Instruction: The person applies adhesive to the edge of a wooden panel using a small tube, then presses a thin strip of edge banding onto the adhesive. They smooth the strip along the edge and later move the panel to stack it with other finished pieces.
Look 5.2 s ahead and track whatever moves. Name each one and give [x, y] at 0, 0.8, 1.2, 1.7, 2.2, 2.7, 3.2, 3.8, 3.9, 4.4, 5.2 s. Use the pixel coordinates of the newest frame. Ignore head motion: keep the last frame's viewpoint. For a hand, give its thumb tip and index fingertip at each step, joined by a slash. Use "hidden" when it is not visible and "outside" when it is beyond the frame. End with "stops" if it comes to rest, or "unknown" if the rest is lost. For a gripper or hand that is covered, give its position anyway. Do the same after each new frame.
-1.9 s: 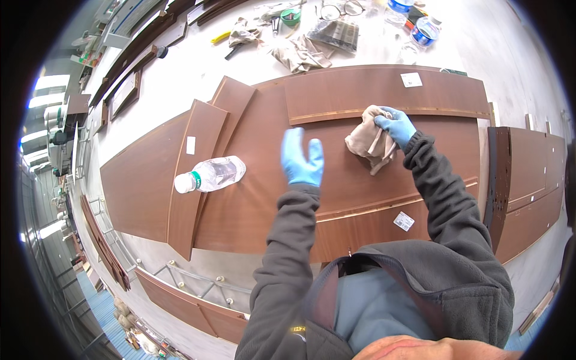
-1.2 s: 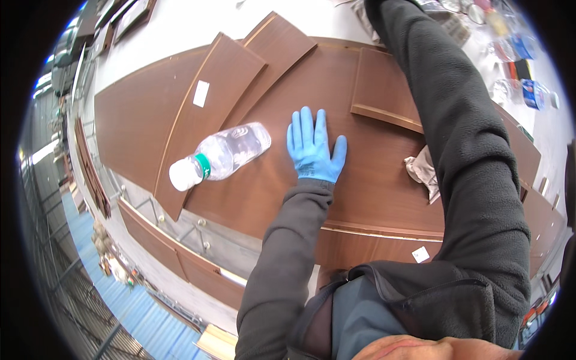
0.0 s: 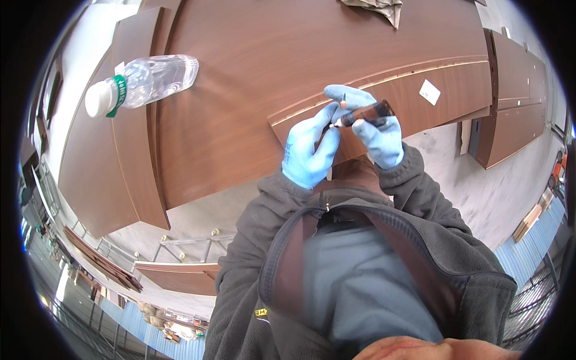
small brown tube: [365, 113] [375, 107] [368, 97] [362, 94] [358, 95] [392, 86] [367, 91] [369, 89] [378, 77] [398, 9] [494, 122]
grooved wooden panel with label: [396, 101] [396, 101] [396, 101] [396, 101] [396, 101] [396, 101] [361, 121] [360, 124] [354, 120] [324, 125] [389, 164]
left hand: [336, 134]/[337, 107] [350, 132]/[356, 124] [349, 129]/[354, 128] [345, 129]/[350, 130] [345, 131]/[351, 132] [289, 171]/[299, 184] [296, 162]/[302, 154] [277, 175]/[278, 162] [275, 180]/[273, 162] [203, 246]/[213, 173] [342, 206]/[335, 150]
right hand: [354, 127]/[342, 101] [363, 113]/[354, 114] [358, 103]/[353, 109] [354, 100]/[347, 105] [352, 100]/[343, 107] [386, 96]/[384, 78] [367, 103]/[371, 79] [366, 99]/[372, 84] [374, 83]/[381, 69] [402, 23]/[405, 24] [485, 127]/[500, 104]

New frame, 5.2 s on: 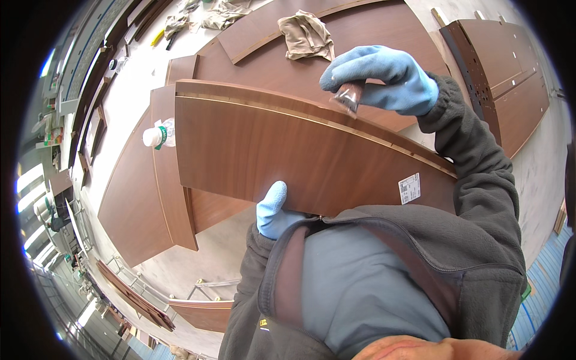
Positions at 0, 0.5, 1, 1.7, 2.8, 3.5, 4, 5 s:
small brown tube: [349, 94] [345, 104] [339, 106] [342, 89] [338, 110] [337, 112] [335, 91] [348, 108]
grooved wooden panel with label: [315, 157] [319, 165] [319, 167] [316, 166] [311, 165] [314, 167] [304, 167] [313, 167]
left hand: [278, 183]/[291, 161] [285, 190]/[298, 168] [288, 195]/[302, 174] [288, 190]/[294, 175] [290, 187]/[311, 179] [304, 204]/[314, 190] [309, 211]/[314, 194] [308, 203]/[318, 194]
right hand: [354, 102]/[332, 82] [349, 98]/[332, 88] [349, 86]/[329, 87] [355, 87]/[335, 75] [348, 117]/[336, 101] [351, 112]/[335, 103] [355, 91]/[339, 84] [367, 111]/[355, 100]

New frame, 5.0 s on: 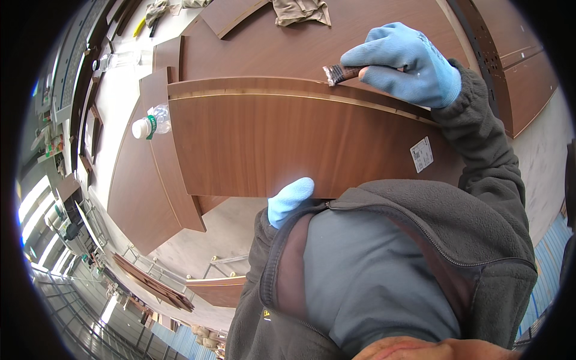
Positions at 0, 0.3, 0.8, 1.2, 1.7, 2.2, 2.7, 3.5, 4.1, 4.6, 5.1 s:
small brown tube: [346, 73] [340, 68] [339, 66] [337, 67] [347, 53] [331, 71] [326, 74] [351, 51] [341, 71] [337, 69] [331, 39]
grooved wooden panel with label: [311, 141] [312, 139] [311, 137] [312, 134] [310, 132] [309, 131] [309, 134] [308, 135] [307, 132] [307, 133] [301, 131]
right hand: [369, 76]/[354, 64] [363, 72]/[349, 61] [358, 72]/[344, 60] [355, 71]/[341, 64] [365, 63]/[344, 41] [350, 76]/[334, 68] [351, 76]/[335, 72] [364, 57]/[351, 42] [348, 54]/[351, 71] [341, 56]/[346, 68] [340, 36]/[337, 39]

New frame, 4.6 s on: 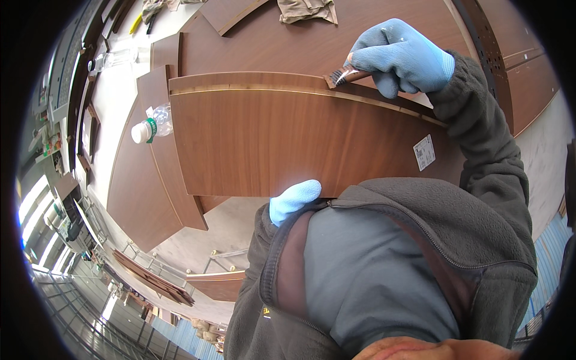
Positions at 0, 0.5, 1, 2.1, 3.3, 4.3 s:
small brown tube: [347, 76] [341, 42] [342, 51] [336, 48] [339, 48] [348, 53]
grooved wooden panel with label: [312, 136] [307, 134] [309, 127] [307, 126] [310, 124] [316, 128]
left hand: [311, 184]/[320, 174] [311, 184]/[322, 171] [310, 170]/[319, 162] [303, 171]/[322, 160] [303, 168]/[325, 159] [307, 174]/[320, 165]
right hand: [353, 63]/[357, 75] [351, 39]/[346, 42] [375, 56]/[356, 52] [380, 61]/[354, 49] [371, 58]/[352, 51] [358, 58]/[346, 46]

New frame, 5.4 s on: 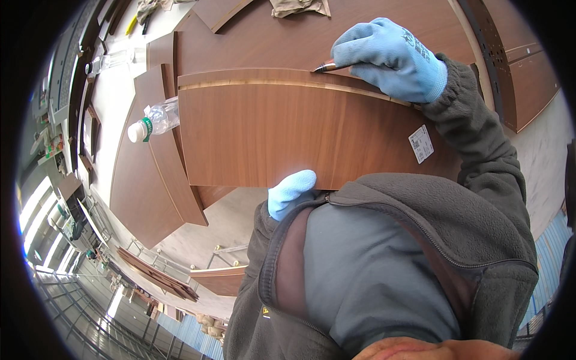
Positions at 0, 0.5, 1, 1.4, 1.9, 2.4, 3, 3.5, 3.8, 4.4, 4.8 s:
small brown tube: [329, 67] [349, 49] [342, 65] [349, 67] [345, 69] [363, 59] [357, 61] [352, 62] [351, 64] [346, 59] [339, 61]
right hand: [356, 68]/[342, 65] [372, 56]/[359, 42] [369, 72]/[357, 63] [382, 82]/[366, 69] [373, 81]/[359, 70] [377, 43]/[370, 40] [370, 35]/[369, 51] [361, 39]/[367, 57] [361, 41]/[367, 60] [377, 64]/[357, 49] [368, 63]/[350, 57]

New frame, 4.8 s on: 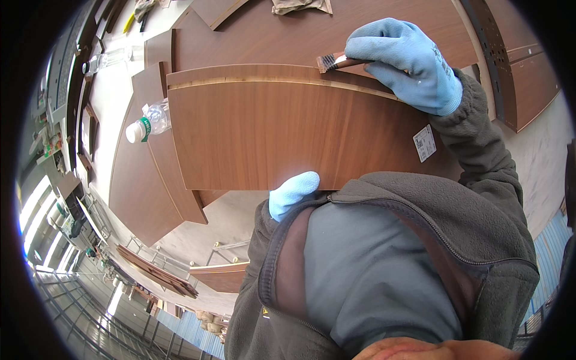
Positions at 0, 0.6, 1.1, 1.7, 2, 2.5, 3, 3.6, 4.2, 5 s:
small brown tube: [340, 61] [339, 38] [357, 40] [356, 37] [357, 31] [357, 49] [360, 64] [366, 68] [363, 70] [372, 71]
grooved wooden panel with label: [311, 128] [308, 127] [307, 125] [309, 126] [309, 127] [312, 128] [315, 128] [318, 134] stops
left hand: [308, 175]/[324, 165] [302, 174]/[315, 167] [306, 174]/[322, 164] [297, 175]/[309, 172] [301, 174]/[313, 172] [310, 177]/[321, 168] [307, 183]/[312, 176] [318, 186]/[315, 174] [313, 185]/[312, 171] [311, 179]/[315, 170]
right hand: [370, 64]/[352, 58] [373, 45]/[349, 36] [370, 36]/[359, 40] [365, 40]/[343, 46] [369, 23]/[347, 46] [370, 50]/[343, 48] [375, 63]/[346, 56] [365, 60]/[342, 65] [355, 65]/[343, 67] [371, 62]/[356, 56]

